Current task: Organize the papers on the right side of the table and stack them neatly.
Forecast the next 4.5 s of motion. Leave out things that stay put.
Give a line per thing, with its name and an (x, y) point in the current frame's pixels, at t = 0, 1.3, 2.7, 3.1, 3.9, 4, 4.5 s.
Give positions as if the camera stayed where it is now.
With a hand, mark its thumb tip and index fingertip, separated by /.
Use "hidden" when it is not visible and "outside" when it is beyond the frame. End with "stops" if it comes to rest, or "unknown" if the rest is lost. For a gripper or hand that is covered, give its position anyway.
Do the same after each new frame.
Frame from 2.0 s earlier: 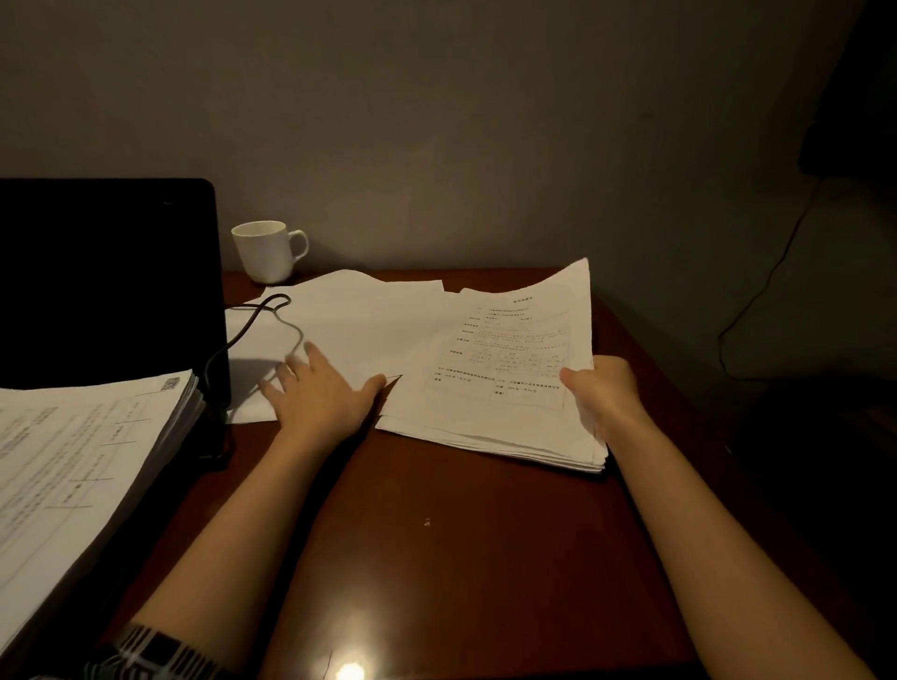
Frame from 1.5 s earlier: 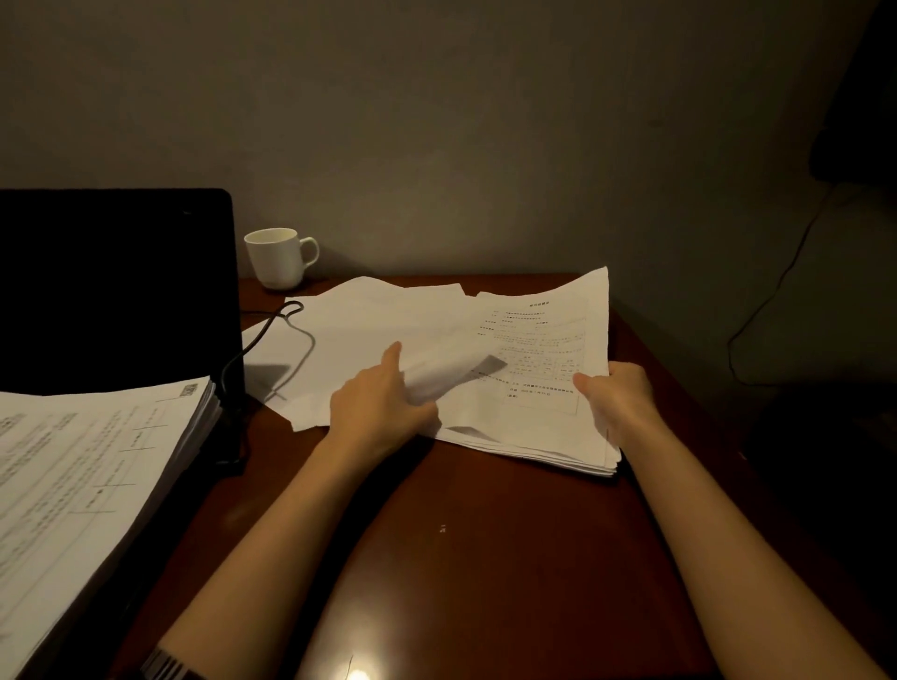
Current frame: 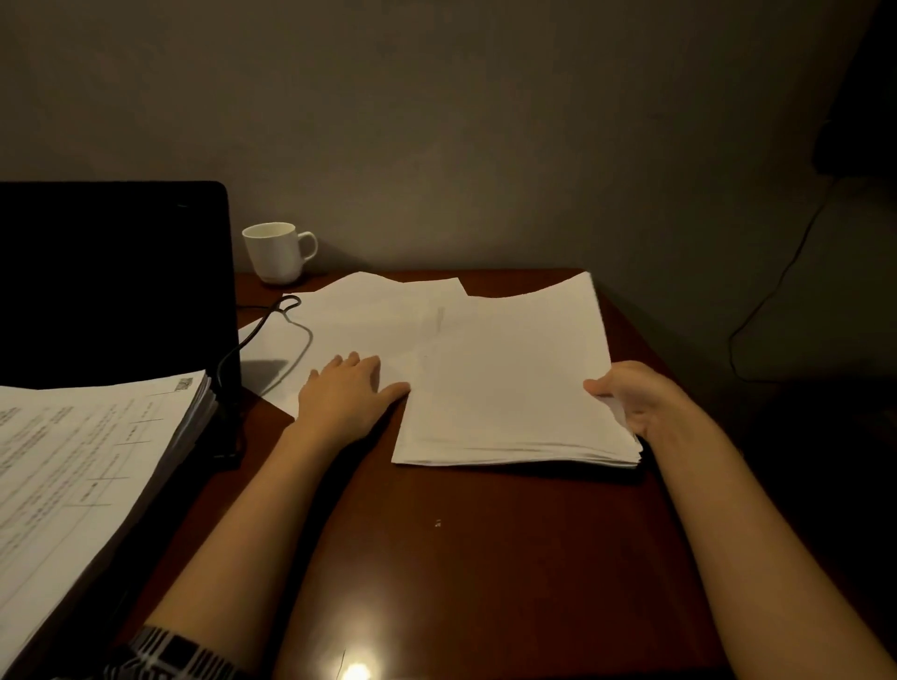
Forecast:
thin stack of papers: (516, 390) (583, 316) (598, 317) (591, 319) (512, 437) (535, 450) (492, 325)
blank white sheet: (512, 376) (583, 312) hidden hidden hidden hidden hidden
blank white sheet: (357, 336) (412, 330) (602, 322) (596, 323) (527, 443) (586, 455) hidden
blank white sheet: hidden (434, 379) (416, 345) (410, 343) (486, 331) (504, 376) (492, 320)
left hand: (408, 380)/(378, 366) (335, 337)/(344, 323) (439, 398)/(402, 363) (421, 378)/(427, 352) (402, 357)/(406, 355) (418, 379)/(419, 371) (429, 346)/(395, 331)
right hand: (589, 388)/(583, 379) (616, 367)/(613, 368) (623, 376)/(625, 369) (614, 368)/(617, 369) (557, 369)/(551, 367) (580, 352)/(565, 373) (554, 344)/(556, 320)

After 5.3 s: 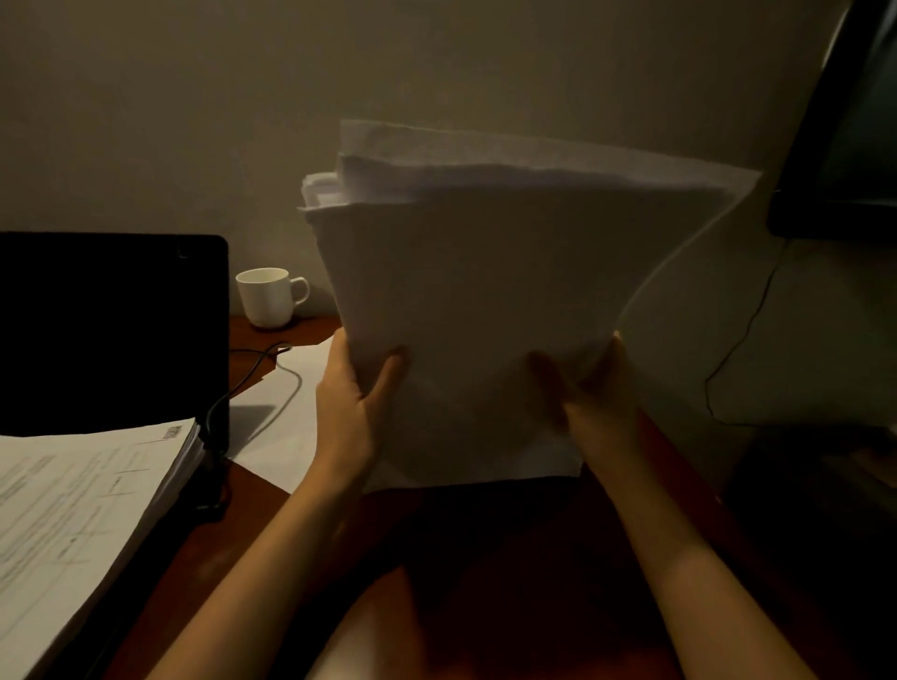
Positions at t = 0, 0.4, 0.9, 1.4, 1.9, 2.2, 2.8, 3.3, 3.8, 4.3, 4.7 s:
thin stack of papers: (484, 315) (479, 302) (482, 298) (471, 329) (470, 323) (473, 332) (489, 309) (492, 348) (570, 379) (554, 394) (591, 383)
blank white sheet: (484, 329) (479, 309) (481, 312) (471, 336) (470, 326) (473, 332) (489, 309) (492, 353) (570, 379) (554, 394) (590, 383)
sheet with dense shaded table: hidden hidden hidden hidden hidden hidden hidden hidden (346, 393) (363, 398) (402, 319)
left hand: (401, 344)/(378, 312) (395, 351)/(382, 316) (417, 345)/(362, 285) (403, 314)/(345, 259) (346, 164)/(320, 169) (349, 91)/(359, 126) (426, 355)/(412, 325) (441, 409)/(444, 401) (407, 433)/(348, 385) (396, 453)/(393, 380) (336, 370)/(343, 328)
right hand: (529, 351)/(565, 322) (537, 354)/(553, 337) (530, 357)/(601, 293) (549, 349)/(574, 310) (537, 311)/(563, 283) (544, 319)/(562, 289) (555, 319)/(561, 312) (550, 394)/(551, 393) (595, 405)/(599, 397) (592, 414)/(594, 408) (615, 412)/(622, 404)

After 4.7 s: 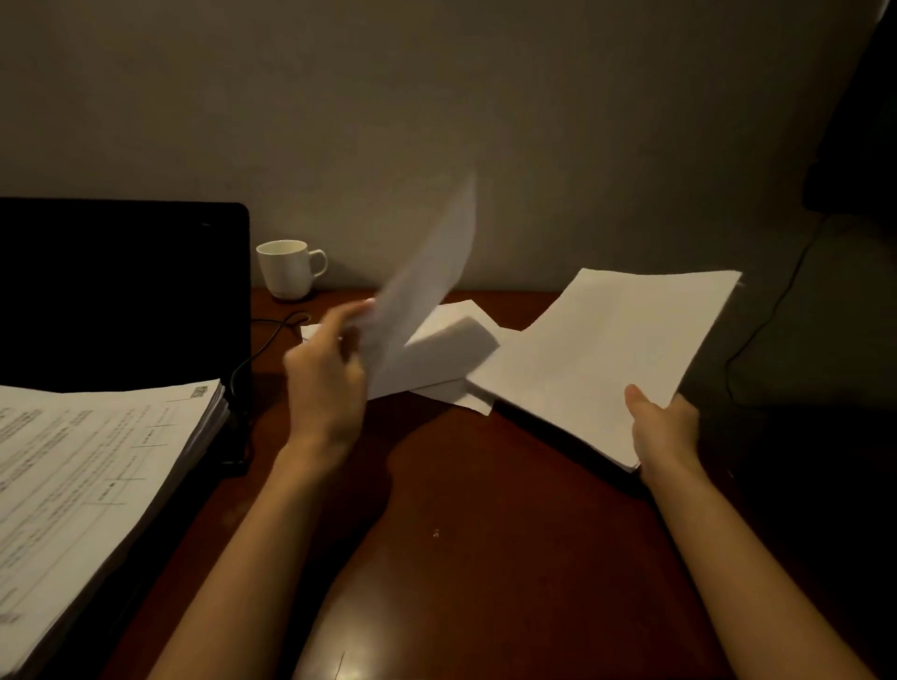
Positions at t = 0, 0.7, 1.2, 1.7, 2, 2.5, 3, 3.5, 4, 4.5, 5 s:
thin stack of papers: (605, 358) (518, 408) (523, 390) (605, 363) (604, 364) (589, 348) (536, 379) (537, 414) (530, 360) (489, 348) (513, 254)
sheet with dense shaded table: (418, 287) (511, 394) (520, 381) (605, 360) (604, 362) (590, 345) (537, 379) (537, 417) hidden hidden hidden
text sheet with QR code: hidden (385, 344) (385, 344) (415, 357) (413, 362) (423, 313) (447, 316) (503, 323) (523, 349) (487, 346) (514, 254)
left hand: (353, 336)/(359, 296) (404, 416)/(412, 383) (415, 368)/(389, 348) (451, 406)/(427, 379) (446, 411)/(437, 352) (335, 362)/(353, 323) (376, 372)/(367, 354) (407, 390)/(401, 374) (367, 324)/(398, 361) (417, 371)/(435, 355) (439, 344)/(439, 332)
right hand: (629, 386)/(636, 379) (574, 395)/(559, 394) (590, 409)/(583, 390) (635, 407)/(634, 386) (633, 408)/(633, 387) (624, 398)/(623, 377) (588, 391)/(579, 370) (590, 386)/(581, 370) (596, 386)/(584, 370) (586, 359)/(565, 356) (584, 353)/(585, 363)

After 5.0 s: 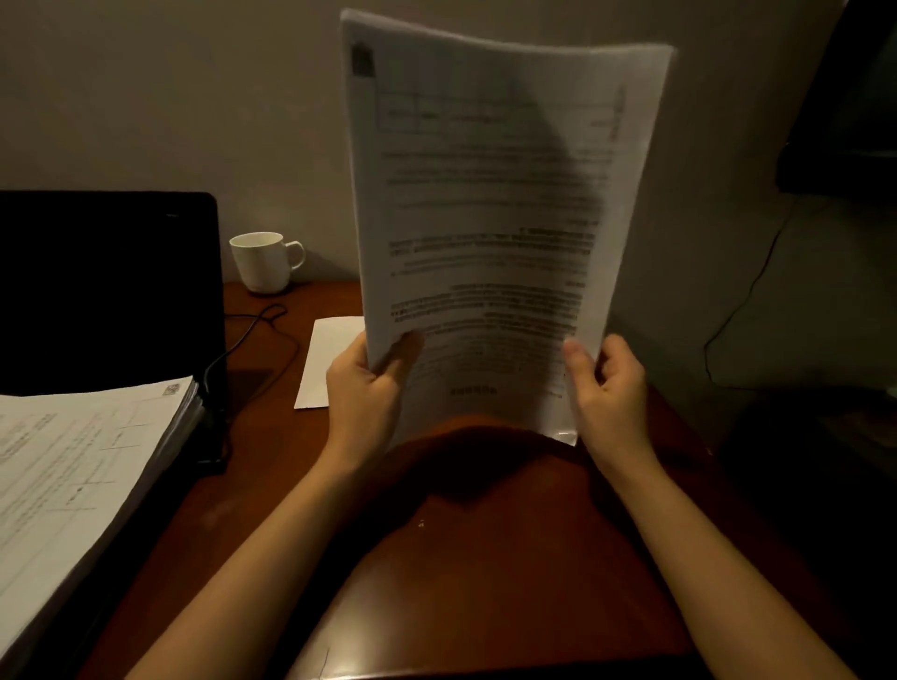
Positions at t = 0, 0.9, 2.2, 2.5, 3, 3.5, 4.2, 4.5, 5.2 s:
thin stack of papers: (491, 238) (621, 334) (491, 380) (487, 370) (483, 298) (492, 267) (494, 294) (473, 292) (149, 335)
text sheet with QR code: (491, 238) (621, 331) hidden hidden hidden hidden hidden hidden hidden
invoice sheet with red stamp: (327, 358) (424, 375) (480, 363) (480, 360) (484, 298) (493, 266) (494, 294) (474, 293) (137, 339)
left hand: (418, 332)/(418, 320) (442, 414)/(401, 402) (436, 399)/(421, 367) (440, 382)/(414, 357) (434, 365)/(417, 337) (419, 325)/(409, 314) (430, 369)/(421, 366) (406, 374)/(403, 376) (156, 525)/(147, 510)
right hand: (564, 337)/(566, 347) (628, 374)/(635, 364) (540, 384)/(532, 371) (548, 379)/(537, 370) (557, 349)/(547, 345) (566, 339)/(579, 319) (541, 362)/(550, 351) (533, 358)/(537, 343) (372, 455)/(354, 484)

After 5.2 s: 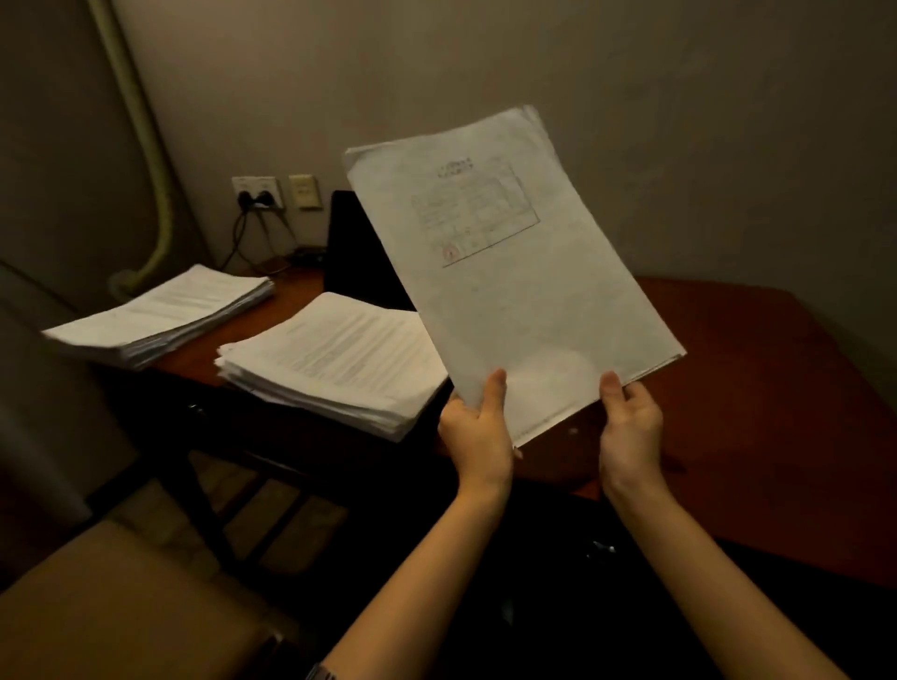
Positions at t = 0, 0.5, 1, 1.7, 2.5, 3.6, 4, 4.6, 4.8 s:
thin stack of papers: (505, 273) (365, 314) (357, 346) hidden hidden hidden hidden hidden hidden
thick stack of documents: (336, 362) (336, 362) (336, 362) (359, 368) (359, 389) (460, 279) (642, 284) (647, 293) (645, 295)
invoice sheet with red stamp: (505, 273) (363, 310) (355, 343) (346, 351) (339, 375) (454, 279) (646, 276) (661, 274) (660, 276)
sheet with sideways printed table: hidden hidden hidden hidden hidden (465, 73) (728, 98) (751, 95) (752, 96)
left hand: (495, 368)/(486, 363) (332, 378)/(369, 407) (309, 383)/(318, 412) (337, 373)/(275, 403) (309, 406)/(275, 426) (401, 329)/(363, 284) (587, 304)/(561, 262) (614, 138)/(572, 123) (611, 130)/(553, 97)
right hand: (605, 370)/(591, 384) (466, 343)/(459, 352) (454, 343)/(456, 354) (405, 290)/(409, 277) (370, 330)/(406, 323) (513, 284)/(521, 258) (697, 299)/(713, 283) (747, 212)/(750, 198) (720, 261)/(738, 228)

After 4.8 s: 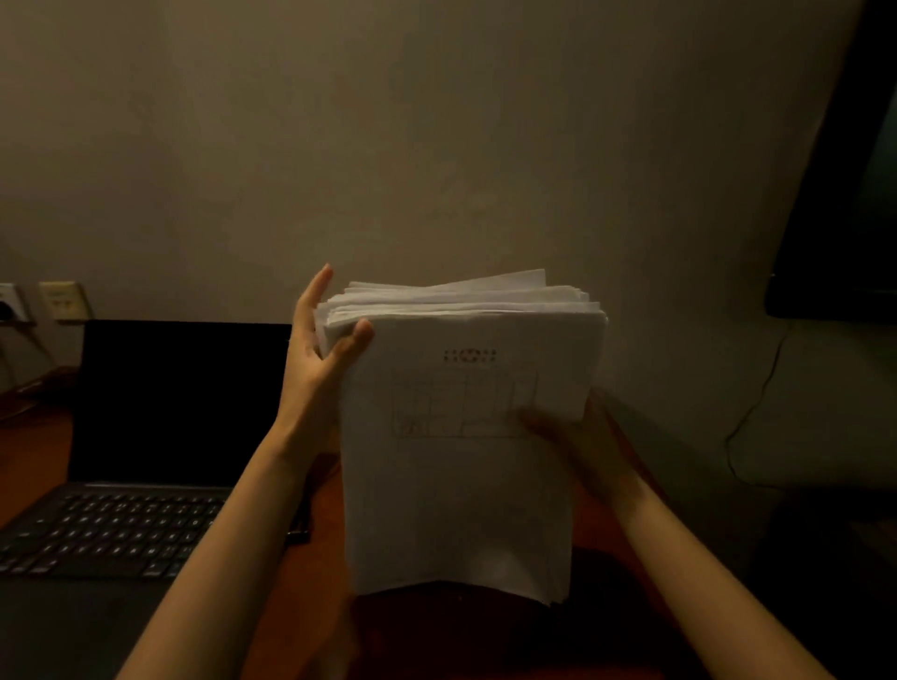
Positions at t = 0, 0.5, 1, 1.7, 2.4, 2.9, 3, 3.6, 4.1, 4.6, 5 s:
thick stack of documents: (460, 437) (463, 449) (461, 453) (462, 455) (464, 456) (467, 468) (482, 465) (548, 447) (502, 524) (475, 522) (475, 468)
invoice sheet with red stamp: (460, 449) (463, 461) (462, 465) (463, 468) (466, 464) (467, 478) hidden hidden hidden hidden hidden
sheet with sideways printed table: (507, 279) (508, 282) (528, 282) (548, 290) (489, 250) (313, 207) (330, 258) (419, 520) (485, 506) (471, 502) (471, 455)
left hand: (378, 327)/(332, 261) (395, 230)/(409, 243) (527, 280)/(528, 273) (558, 272)/(555, 271) (514, 187)/(519, 182) (150, 35)/(183, 32) unknown
right hand: (513, 418)/(524, 377) (505, 426)/(520, 393) (510, 431)/(518, 399) (508, 430)/(520, 400) (508, 425)/(517, 397) (500, 420)/(512, 392) unknown

